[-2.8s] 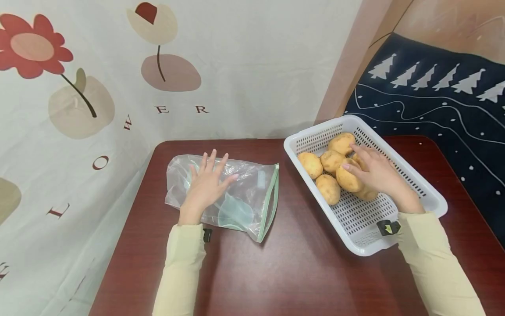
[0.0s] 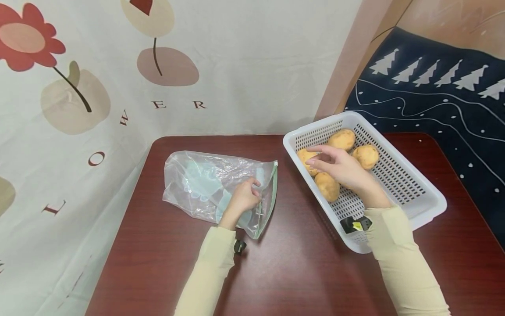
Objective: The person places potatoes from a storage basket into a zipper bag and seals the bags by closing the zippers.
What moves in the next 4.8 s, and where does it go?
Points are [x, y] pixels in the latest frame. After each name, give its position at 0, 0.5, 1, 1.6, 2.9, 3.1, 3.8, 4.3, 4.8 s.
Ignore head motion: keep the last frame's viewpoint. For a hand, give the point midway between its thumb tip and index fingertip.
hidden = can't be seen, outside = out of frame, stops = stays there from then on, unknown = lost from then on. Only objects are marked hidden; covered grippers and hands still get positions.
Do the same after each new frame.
clear zipper bag with green trim: [222, 190] [222, 187] [223, 178] [227, 179] [230, 182] [231, 181] [233, 178] [235, 177] [242, 170]
left hand: [251, 193] [250, 192] [253, 182] [255, 181] [257, 183] [254, 183] [247, 182] [242, 179] [229, 177]
right hand: [301, 157] [284, 168] [279, 173] [279, 173] [281, 174] [283, 172] [285, 171] [287, 169] [296, 166]

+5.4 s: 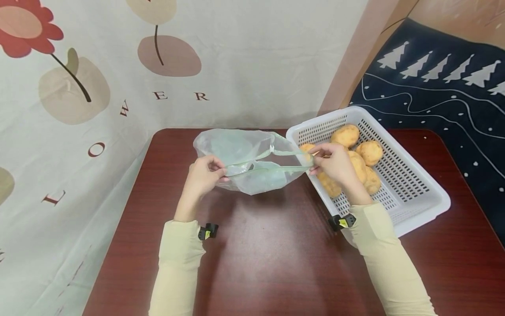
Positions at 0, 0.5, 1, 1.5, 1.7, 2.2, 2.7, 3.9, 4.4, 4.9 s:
clear zipper bag with green trim: [249, 162] [249, 161] [244, 161] [236, 168] [235, 167] [232, 167] [230, 166] [228, 168] stops
right hand: [305, 156] [302, 153] [291, 158] [288, 162] [288, 160] [307, 141] [341, 137] [353, 155] stops

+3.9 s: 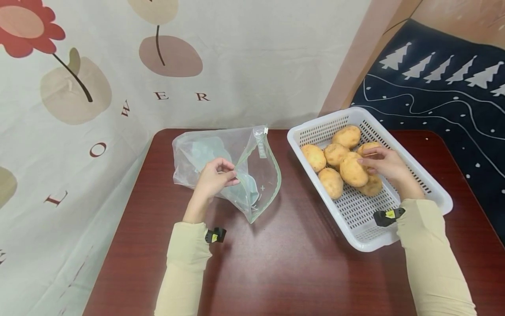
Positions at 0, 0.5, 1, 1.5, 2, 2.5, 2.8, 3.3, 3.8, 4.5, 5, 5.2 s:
smooth oval yellow potato: [353, 169] [354, 170] [353, 170] [354, 169] [357, 159] [352, 145] [338, 143] [304, 150] [287, 157] [279, 161] [235, 194] [235, 194]
left hand: [228, 171] [228, 171] [228, 172] [230, 172] [230, 172] [232, 170] [234, 168] [241, 163] [246, 162] [248, 162] [245, 159] [242, 160]
right hand: [354, 156] [354, 157] [353, 156] [354, 156] [358, 146] [356, 131] [339, 128] [302, 135] [284, 144] [276, 148] [280, 150] [286, 148]

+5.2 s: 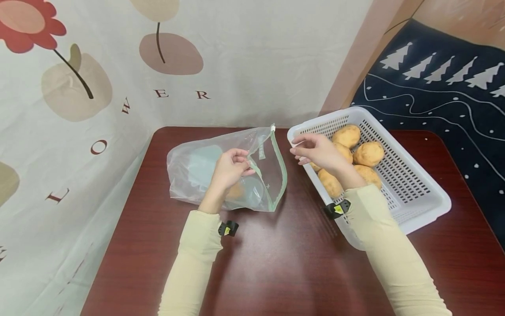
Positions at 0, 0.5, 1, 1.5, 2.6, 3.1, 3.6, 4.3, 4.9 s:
right hand: [286, 147] [298, 143] [307, 140] [324, 143] [333, 163] [331, 168] [328, 171] stops

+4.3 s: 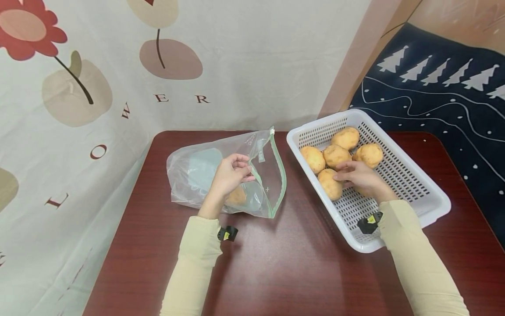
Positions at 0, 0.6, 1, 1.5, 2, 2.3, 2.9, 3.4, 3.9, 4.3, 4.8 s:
lumpy yellow potato: [330, 184] [331, 186] [332, 187] [333, 181] [336, 170] [338, 163] [335, 153] [320, 150] [298, 156] [285, 164] [276, 170]
right hand: [326, 173] [327, 175] [327, 176] [332, 169] [338, 156] [340, 150] [335, 139] [321, 136] [297, 144] [282, 152] [273, 158]

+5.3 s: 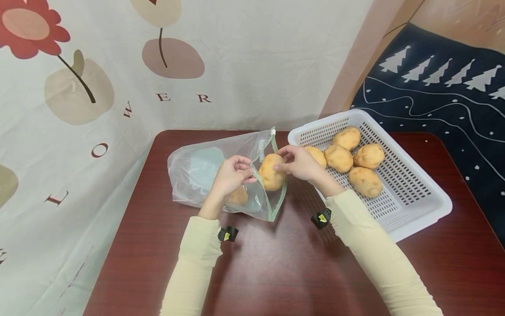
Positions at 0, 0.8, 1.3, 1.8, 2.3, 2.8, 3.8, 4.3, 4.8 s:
lumpy yellow potato: [272, 172] [256, 187] stops
right hand: [269, 162] [268, 160] [274, 157] [278, 153] [292, 146] [310, 139] [351, 145] [367, 142] [375, 145]

